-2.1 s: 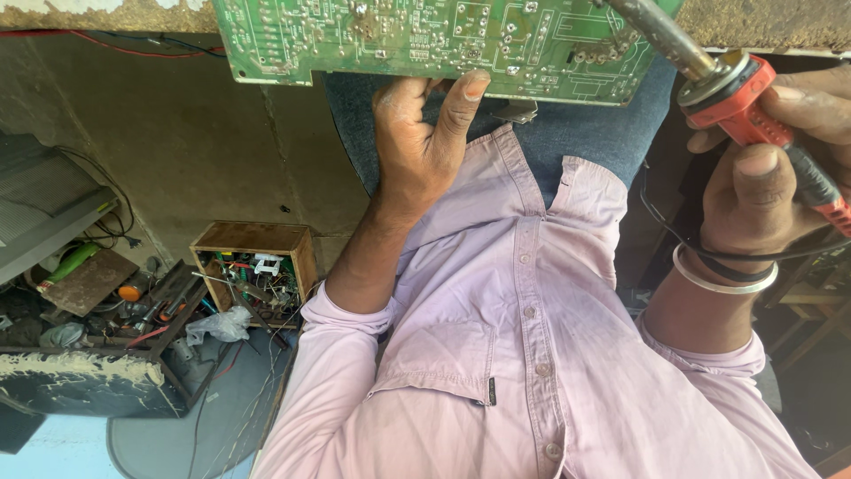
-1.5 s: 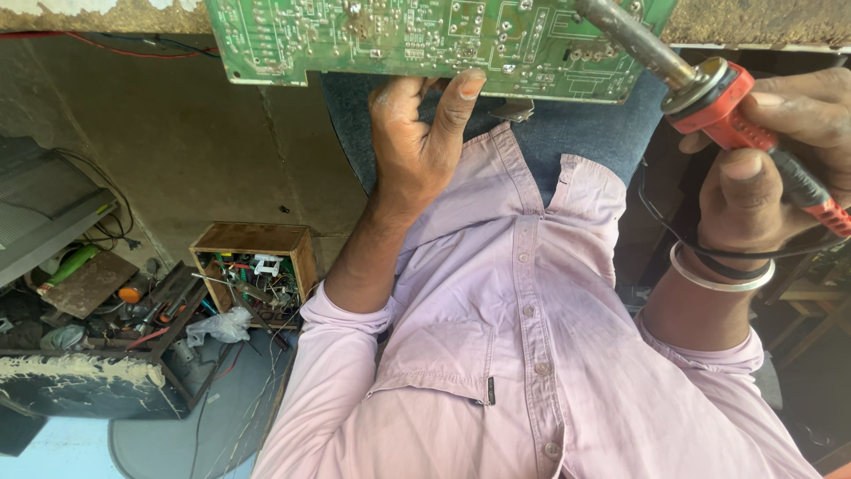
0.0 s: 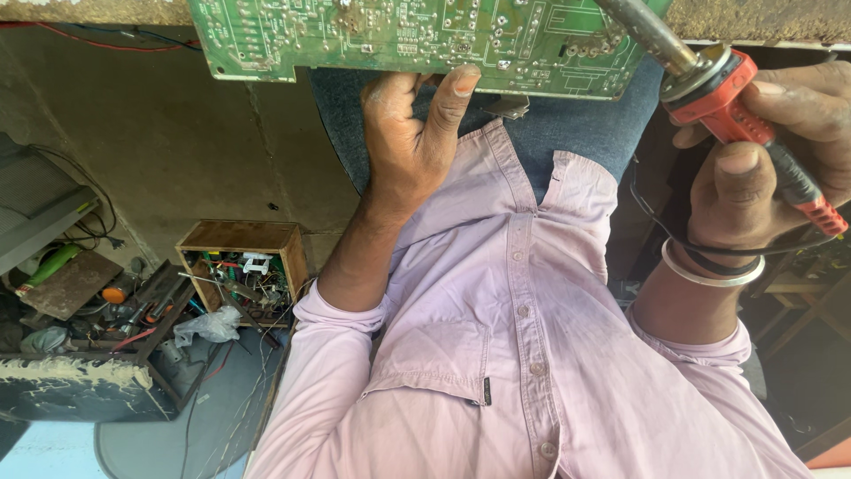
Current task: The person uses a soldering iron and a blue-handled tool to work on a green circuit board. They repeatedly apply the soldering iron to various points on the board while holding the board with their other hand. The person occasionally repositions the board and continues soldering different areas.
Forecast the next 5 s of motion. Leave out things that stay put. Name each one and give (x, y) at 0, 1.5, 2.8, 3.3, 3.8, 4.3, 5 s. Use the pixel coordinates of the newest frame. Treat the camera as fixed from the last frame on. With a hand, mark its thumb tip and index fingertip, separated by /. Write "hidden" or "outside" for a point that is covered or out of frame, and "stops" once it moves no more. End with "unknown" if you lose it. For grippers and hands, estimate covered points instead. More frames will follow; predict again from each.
green circuit board: (425, 29) (422, 26) (410, 13) outside outside outside outside
red and black soldering iron: (707, 87) (704, 87) outside outside outside outside (734, 76)
left hand: (472, 80)/(467, 74) (469, 78)/(464, 74) (463, 80)/(454, 77) (446, 90)/(433, 91) (443, 110)/(418, 120) (446, 100)/(433, 111) (457, 85)/(449, 80)
right hand: (731, 160)/(754, 95) (730, 160)/(753, 101) outside outside outside outside (782, 133)/(773, 76)

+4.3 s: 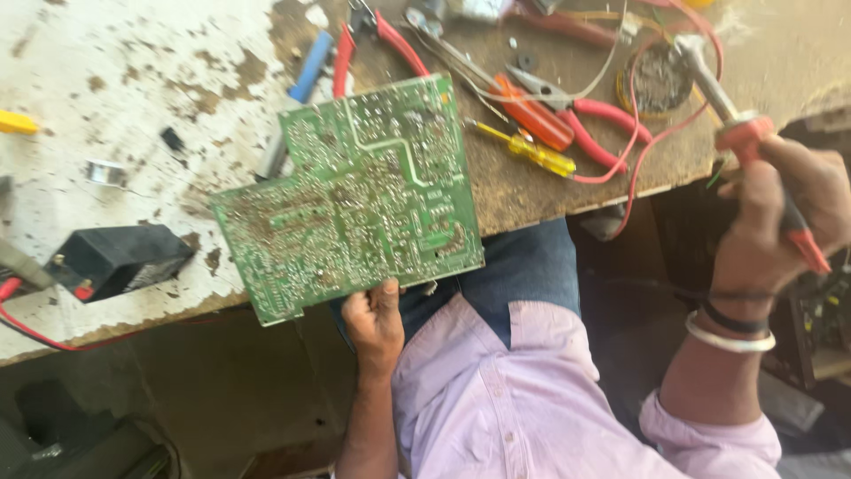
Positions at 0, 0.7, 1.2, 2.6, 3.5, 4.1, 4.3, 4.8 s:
green circuit board: (356, 204) (358, 195) (360, 210) (363, 211) (361, 223) stops
red and black soldering iron: (745, 133) (531, 239) (512, 244) (506, 251) (511, 248) (504, 238) (526, 238) (518, 240)
left hand: (391, 283)/(391, 289) (396, 273)/(394, 269) (396, 274)/(397, 269) (398, 274)/(399, 270) (396, 272)/(396, 275) (397, 272)/(397, 270) stops
right hand: (761, 170)/(759, 153) (558, 264)/(555, 233) (533, 270)/(534, 246) (527, 283)/(533, 249) (529, 278)/(533, 255) (532, 273)/(535, 245) (548, 271)/(556, 241) (543, 275)/(546, 244)

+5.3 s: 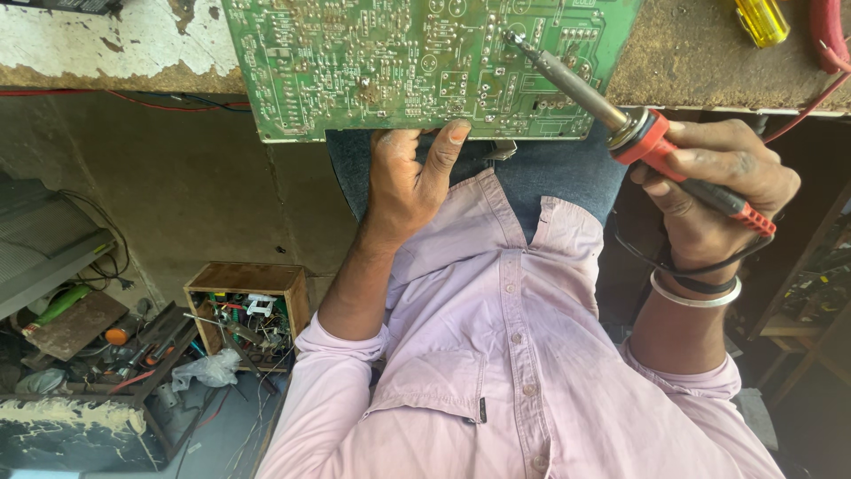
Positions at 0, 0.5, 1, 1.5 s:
green circuit board: (425, 45) (414, 42) (401, 33) outside
red and black soldering iron: (640, 137) (712, 146) (787, 135) outside
left hand: (466, 129)/(463, 122) (461, 129)/(459, 120) (454, 129)/(447, 122) (443, 129)/(431, 135)
right hand: (646, 188)/(672, 157) (719, 201)/(748, 179) (820, 195)/(833, 171) outside

